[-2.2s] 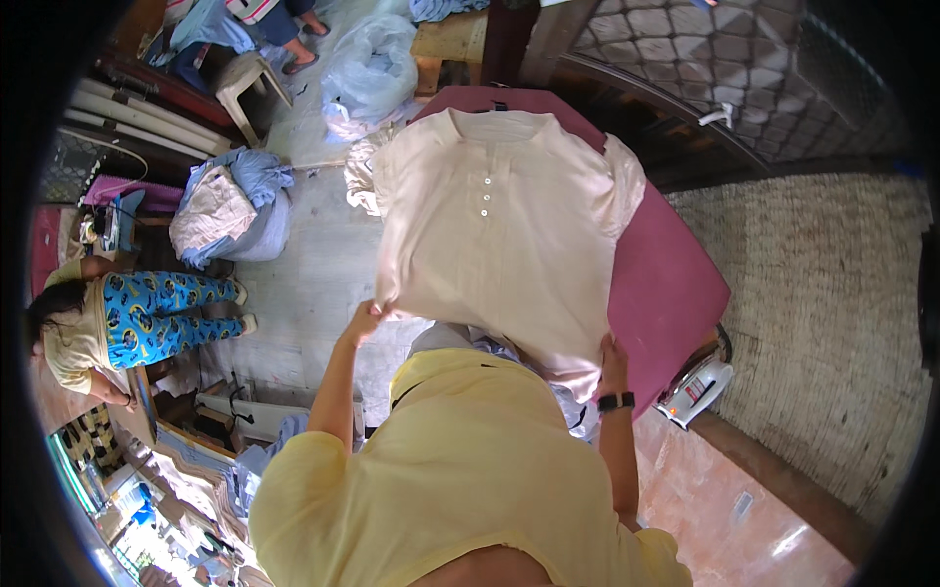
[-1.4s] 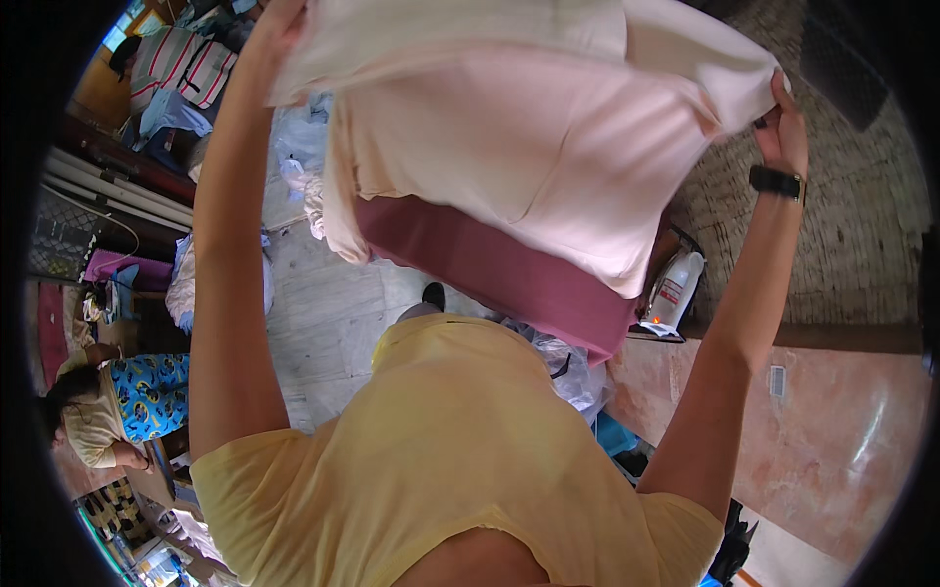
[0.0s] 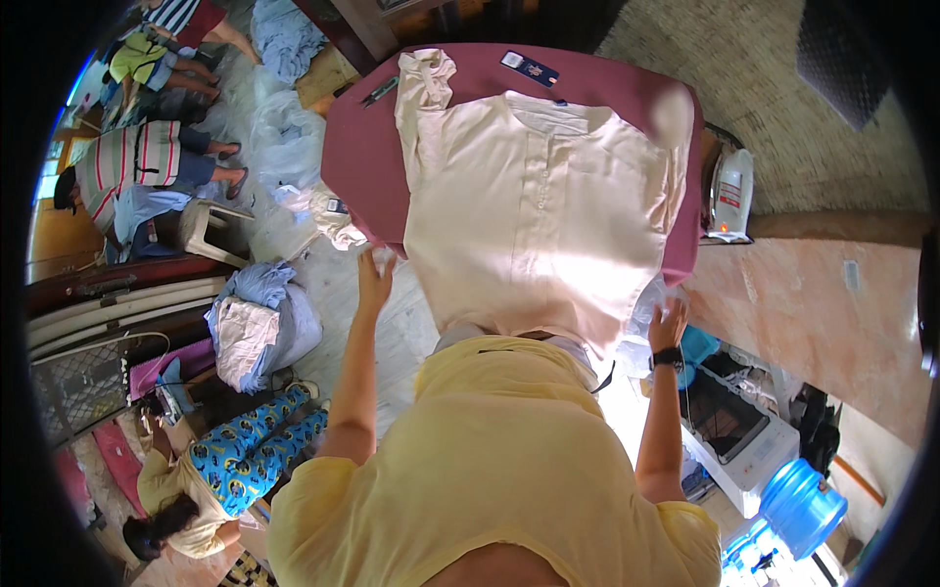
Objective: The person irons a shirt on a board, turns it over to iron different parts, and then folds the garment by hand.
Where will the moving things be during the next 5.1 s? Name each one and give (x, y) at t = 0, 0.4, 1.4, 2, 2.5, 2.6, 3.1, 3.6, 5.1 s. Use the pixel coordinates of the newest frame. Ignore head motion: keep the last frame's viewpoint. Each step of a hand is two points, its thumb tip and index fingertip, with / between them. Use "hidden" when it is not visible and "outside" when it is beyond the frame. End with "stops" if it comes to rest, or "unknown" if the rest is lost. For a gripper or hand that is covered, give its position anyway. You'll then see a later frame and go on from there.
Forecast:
pale pink buttoned shirt: (536, 220) (536, 220) (529, 203) (536, 208) (530, 203) (530, 203) (530, 203) (530, 203) (548, 189)
left hand: (391, 257)/(378, 244) (403, 102)/(381, 105) (428, 120)/(419, 117) (608, 130)/(611, 114) (530, 102)/(533, 93) (477, 90)/(468, 80) (530, 108)/(528, 98) (556, 120)/(558, 111) (595, 119)/(594, 106)
right hand: (656, 305)/(666, 298) (521, 115)/(534, 106) (498, 110)/(499, 94) (644, 151)/(651, 146) (635, 139)/(637, 131) (628, 129)/(630, 117) (634, 126)/(640, 122) (622, 135)/(629, 124) (734, 177)/(756, 194)

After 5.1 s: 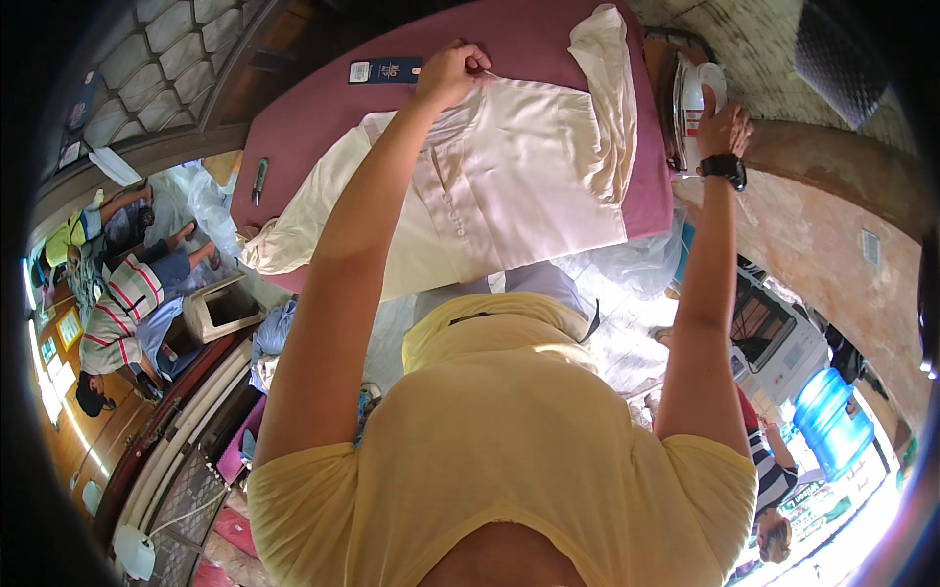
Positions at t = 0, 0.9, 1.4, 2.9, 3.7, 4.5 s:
white electric iron: (699, 114) (509, 102) (493, 93) (504, 130) (471, 136) (435, 142)
left hand: (492, 80)/(484, 64) (421, 66)/(422, 61) (451, 143)/(440, 135) (436, 142)/(438, 136) (391, 163)/(397, 141) (378, 125)/(365, 114)
right hand: (697, 89)/(732, 100) (477, 93)/(526, 85) (460, 88)/(509, 73) (489, 148)/(502, 105) (461, 155)/(468, 110) (428, 159)/(436, 113)

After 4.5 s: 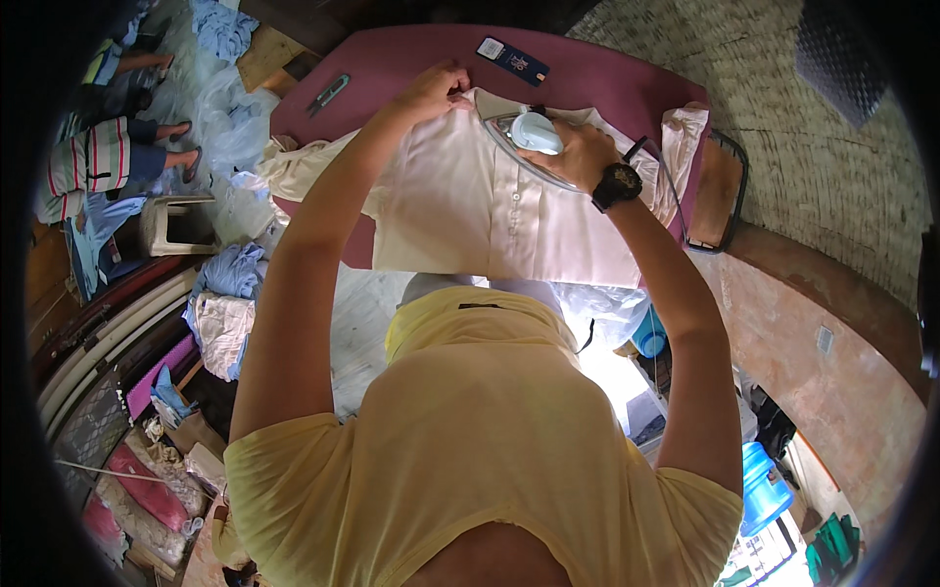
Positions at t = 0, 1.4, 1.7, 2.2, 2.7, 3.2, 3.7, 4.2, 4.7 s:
white electric iron: (542, 145) (519, 139) (519, 137) (517, 138) (507, 130) (519, 137) (516, 134) (503, 128) (606, 156)
left hand: (471, 102)/(464, 87) (471, 90)/(465, 83) (469, 88)/(463, 80) (468, 89)/(463, 81) (454, 80)/(450, 72) (448, 91)/(437, 84) (472, 84)/(461, 80) (411, 115)/(396, 106) (480, 43)/(461, 23)
right hand: (526, 157)/(546, 122) (500, 138)/(537, 127) (497, 137)/(535, 124) (495, 137)/(534, 127) (485, 128)/(524, 118) (498, 137)/(530, 126) (493, 133)/(525, 120) (479, 127)/(512, 118) (587, 149)/(615, 140)

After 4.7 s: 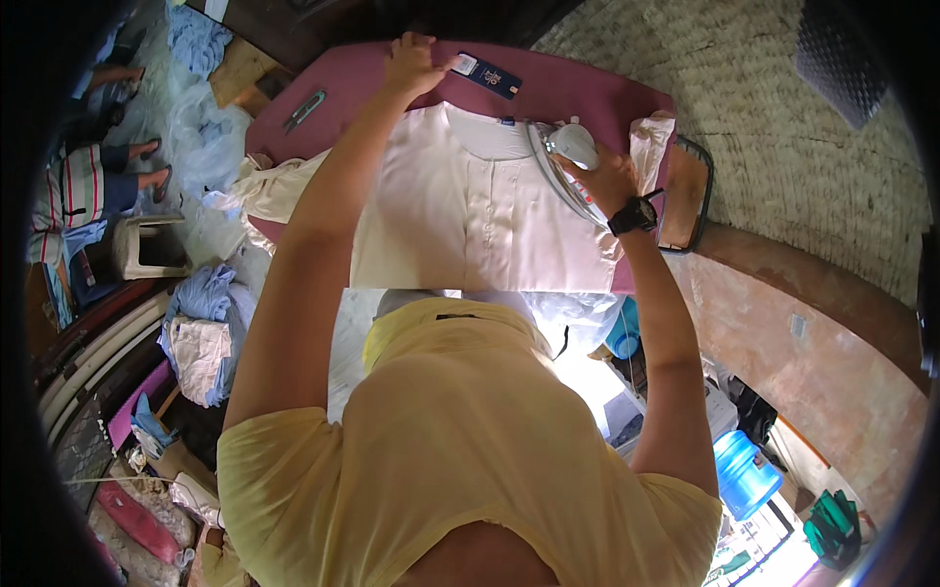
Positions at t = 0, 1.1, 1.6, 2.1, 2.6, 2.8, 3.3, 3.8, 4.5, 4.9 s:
white electric iron: (574, 166) (576, 134) (563, 126) (539, 112) (515, 103) (508, 104) (569, 111) (556, 143) (546, 138) (558, 149)
navy and white garment tag: (486, 75) (490, 168) (479, 177) (479, 177) (479, 177) (479, 177) (479, 177) (479, 177) (479, 177) (482, 160)
left hand: (449, 58)/(430, 38) (499, 169)/(498, 138) (442, 110)/(426, 105) (434, 106)/(425, 101) (434, 108)/(428, 104) (433, 109)/(428, 104) (437, 103)/(424, 99) (433, 106)/(420, 100) (460, 159)/(451, 137) (473, 182)/(465, 156)
right hand: (555, 160)/(582, 149) (561, 126)/(584, 115) (556, 133)/(569, 108) (528, 122)/(535, 91) (505, 111)/(514, 84) (494, 110)/(506, 80) (546, 93)/(573, 92) (539, 119)/(571, 126) (530, 110)/(563, 121) (543, 128)/(572, 133)

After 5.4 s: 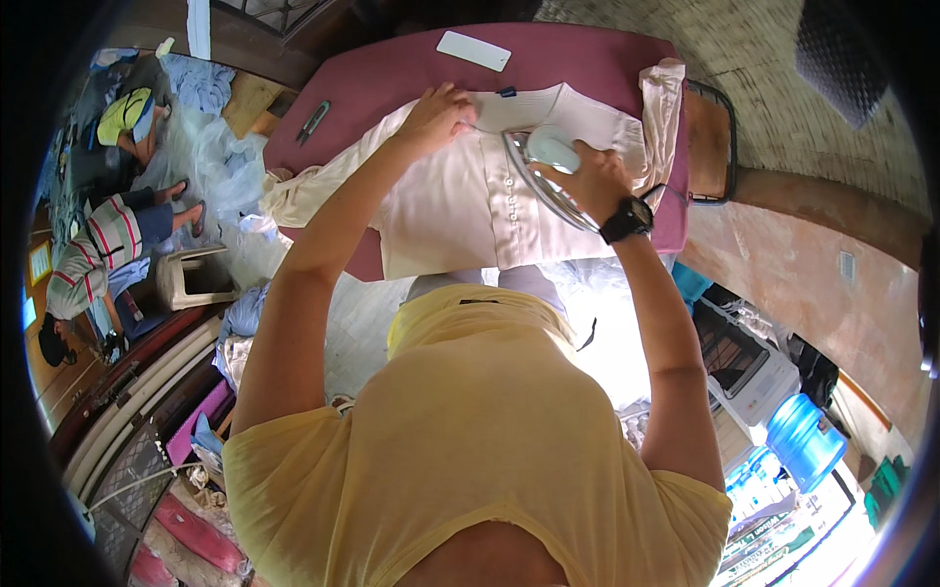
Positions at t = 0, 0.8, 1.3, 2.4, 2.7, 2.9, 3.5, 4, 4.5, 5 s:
white electric iron: (558, 172) (541, 161) (526, 155) (517, 152) (499, 146) (502, 145) (595, 146) (606, 197) (604, 166) (685, 204)
left hand: (466, 126)/(465, 116) (469, 132)/(462, 127) (459, 129)/(454, 124) (451, 107)/(443, 97) (442, 106)/(428, 99) (439, 101)/(426, 97) (533, 150)/(544, 130) (532, 149)/(542, 128) (533, 142)/(542, 125) (395, 201)/(379, 188)
right hand: (537, 170)/(571, 152) (527, 170)/(551, 149) (515, 164)/(537, 139) (502, 159)/(523, 134) (487, 150)/(506, 123) (487, 149)/(509, 126) (581, 123)/(608, 138) (596, 179)/(618, 190) (592, 141)/(615, 160) (681, 171)/(699, 175)

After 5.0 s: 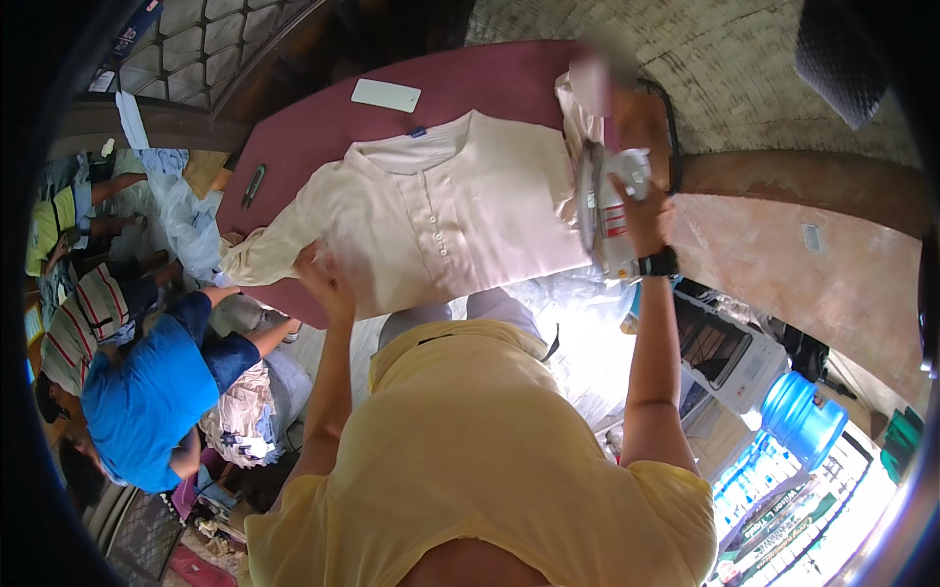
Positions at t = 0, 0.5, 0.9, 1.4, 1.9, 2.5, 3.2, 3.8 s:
pale pink buttoned shirt: (438, 223) (438, 223) (438, 223) (430, 224) (375, 237) (333, 225) (342, 231) (342, 237)
white electric iron: (617, 208) (651, 140) (652, 152) stops
left hand: (332, 252)/(317, 240) (356, 160)/(353, 144) (475, 117)/(472, 101) (317, 185)/(309, 176) (195, 285)/(183, 280) (399, 262)/(386, 241) (435, 271)/(431, 241) (432, 159)/(430, 143)
right hand: (608, 174)/(632, 175) (638, 109)/(660, 116) (604, 79)/(630, 56) (616, 66)/(628, 62) (663, 55)/(676, 51) (529, 67)/(540, 64) (557, 127)/(555, 116) (517, 150)/(516, 124)

